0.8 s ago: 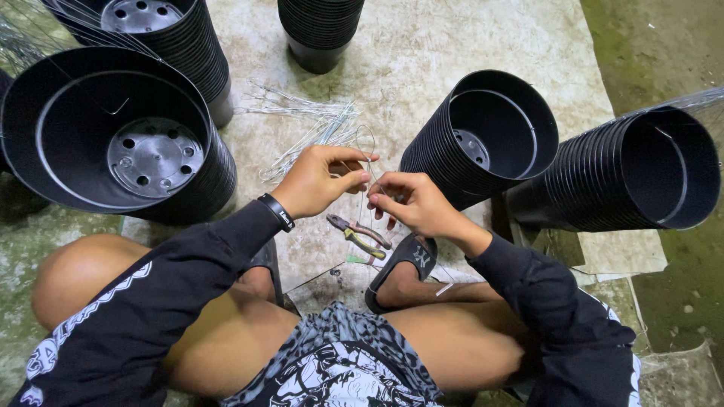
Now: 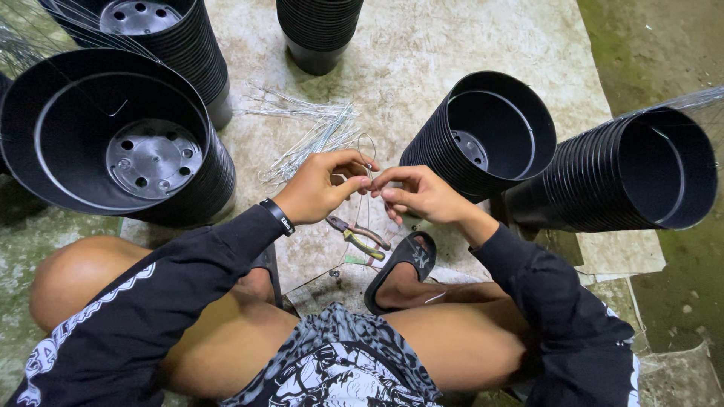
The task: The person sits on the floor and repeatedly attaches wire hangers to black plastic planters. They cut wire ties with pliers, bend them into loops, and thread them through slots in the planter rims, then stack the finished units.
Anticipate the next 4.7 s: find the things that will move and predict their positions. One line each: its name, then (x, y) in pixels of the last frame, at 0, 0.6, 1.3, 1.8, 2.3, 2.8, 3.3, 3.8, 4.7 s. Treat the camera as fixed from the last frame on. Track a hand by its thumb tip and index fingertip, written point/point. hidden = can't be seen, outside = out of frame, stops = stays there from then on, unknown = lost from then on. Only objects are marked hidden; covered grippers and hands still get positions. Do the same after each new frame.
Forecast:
bent wire hanger with hook: (370, 175) (372, 176) (377, 181) (374, 184) (365, 180) (377, 187) stops
thin wire strand: (403, 231) (391, 224) (384, 230) (382, 224) (381, 214) (382, 222) (382, 217) (382, 215) (385, 210)
left hand: (365, 181)/(374, 167) (366, 183)/(375, 173) (372, 190)/(379, 179) (371, 187)/(369, 182) (364, 181)/(360, 175) (375, 194)/(372, 191) (378, 203)/(368, 198) (377, 197)/(368, 192) (373, 201)/(371, 191)
right hand: (385, 194)/(374, 193) (391, 196)/(374, 196) (383, 209)/(372, 206) (378, 197)/(380, 201) (375, 195)/(376, 198) (381, 184)/(377, 180) (379, 189)/(376, 185) (380, 183)/(381, 178) (388, 174)/(384, 174)

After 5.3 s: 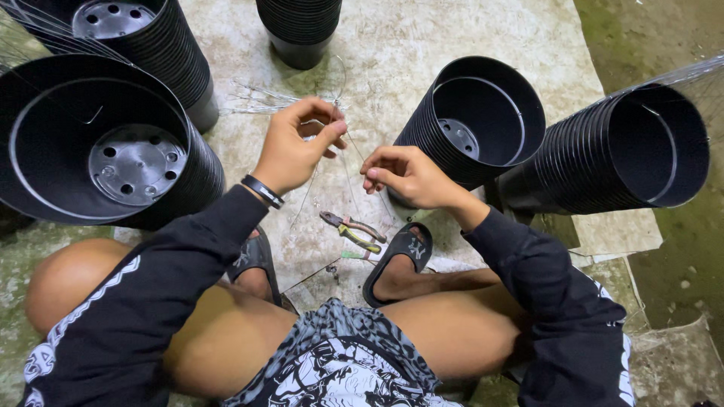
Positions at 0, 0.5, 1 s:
bent wire hanger with hook: (338, 122) (319, 105) (248, 73)
thin wire strand: (379, 194) (383, 195) (396, 195)
left hand: (342, 128)/(339, 120) (322, 107)/(322, 110) (249, 53)/(252, 62)
right hand: (369, 173)/(363, 175) (373, 180)/(369, 185) (412, 194)/(399, 203)

